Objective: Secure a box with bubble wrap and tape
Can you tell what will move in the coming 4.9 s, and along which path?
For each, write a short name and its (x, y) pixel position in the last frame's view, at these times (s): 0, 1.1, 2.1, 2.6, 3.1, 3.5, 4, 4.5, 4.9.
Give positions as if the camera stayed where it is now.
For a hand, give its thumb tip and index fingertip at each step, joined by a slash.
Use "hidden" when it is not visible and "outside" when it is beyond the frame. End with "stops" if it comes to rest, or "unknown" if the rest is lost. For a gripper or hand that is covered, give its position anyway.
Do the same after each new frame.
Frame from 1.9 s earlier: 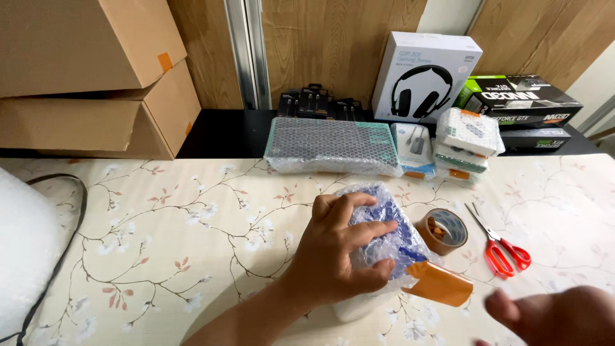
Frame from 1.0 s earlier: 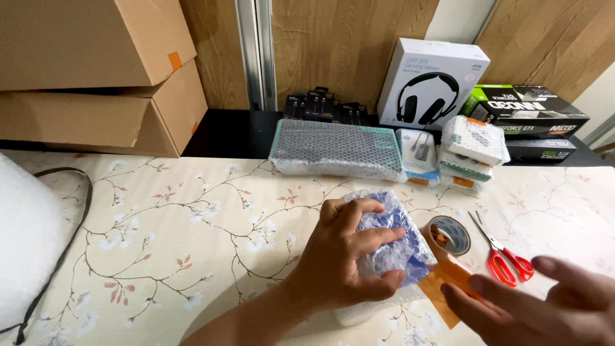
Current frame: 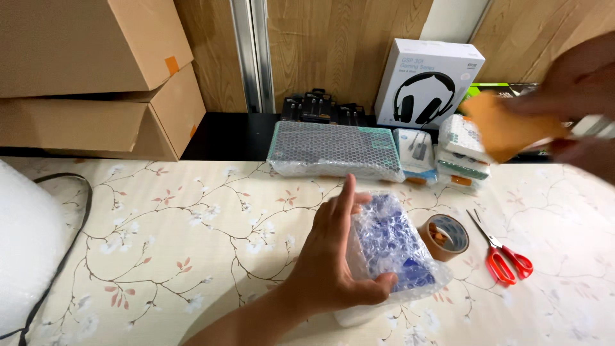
bubble-wrapped white and blue box: (389, 258) (389, 257) (394, 262) (391, 265) (403, 266) (394, 264) (391, 262) (391, 256) (394, 261)
strip of brown tape: hidden (406, 194) (401, 226) (405, 240) (412, 242) (411, 242) (399, 243) (403, 237) (405, 230)
left hand: (389, 281)/(357, 184) (383, 278)/(354, 181) (390, 273)/(382, 197) (397, 267)/(400, 231) (401, 276)/(390, 227) (396, 263)/(400, 215) (397, 265)/(394, 210) (411, 279)/(408, 278) (411, 257)/(407, 258)

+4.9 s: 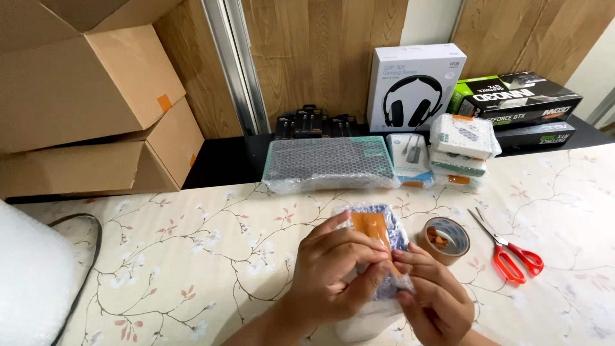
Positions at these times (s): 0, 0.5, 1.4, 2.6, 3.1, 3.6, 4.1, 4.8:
bubble-wrapped white and blue box: (375, 269) (380, 270) (372, 271) (371, 275) (377, 274) (367, 274) (356, 272) (358, 265)
strip of brown tape: (375, 238) (369, 226) (378, 237) (373, 239) (369, 244) (366, 239) (359, 247) (363, 247)
left hand: (384, 264)/(382, 266) (368, 240)/(363, 239) (391, 263)/(388, 262) (378, 267)/(377, 267) (378, 281)/(377, 278) (375, 283)/(371, 277) (374, 319)/(336, 257) (366, 312)/(352, 272)
right hand: (403, 296)/(401, 287) (431, 276)/(412, 268) (389, 262)/(406, 254) (362, 267)/(373, 216) (384, 271)/(374, 244) (371, 256)/(369, 249) (360, 273)/(357, 266) (358, 296)/(359, 282)

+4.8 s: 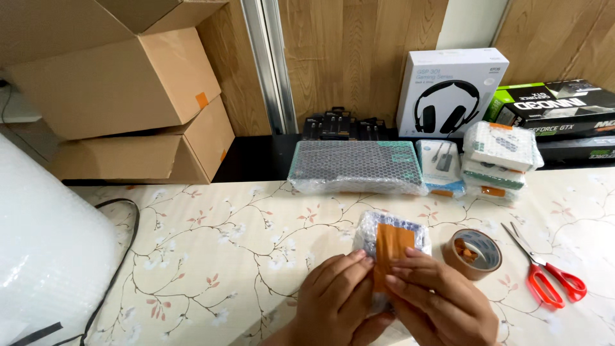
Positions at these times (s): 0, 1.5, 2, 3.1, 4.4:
bubble-wrapped white and blue box: (386, 269) (395, 275) (384, 267) (379, 275) (373, 212)
strip of brown tape: (392, 252) (391, 263) (378, 252) (375, 239) hidden
left hand: (393, 317)/(379, 276) (352, 304)/(363, 288) (336, 277)/(350, 276) outside/(369, 274) (327, 219)/(329, 221)
right hand: (385, 300)/(386, 287) (367, 314)/(366, 295) (348, 303)/(343, 294) (398, 316)/(366, 255) (403, 199)/(403, 190)

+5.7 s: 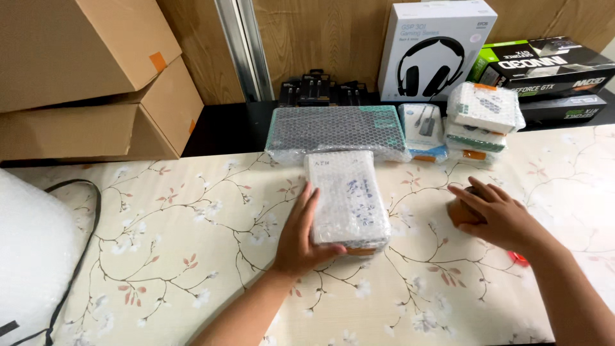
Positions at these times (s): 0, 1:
strip of brown tape: (361, 252) (354, 241)
roll of brown packing tape: (468, 209) (513, 186)
right hand: (462, 226)/(449, 188) (381, 252)/(389, 212)

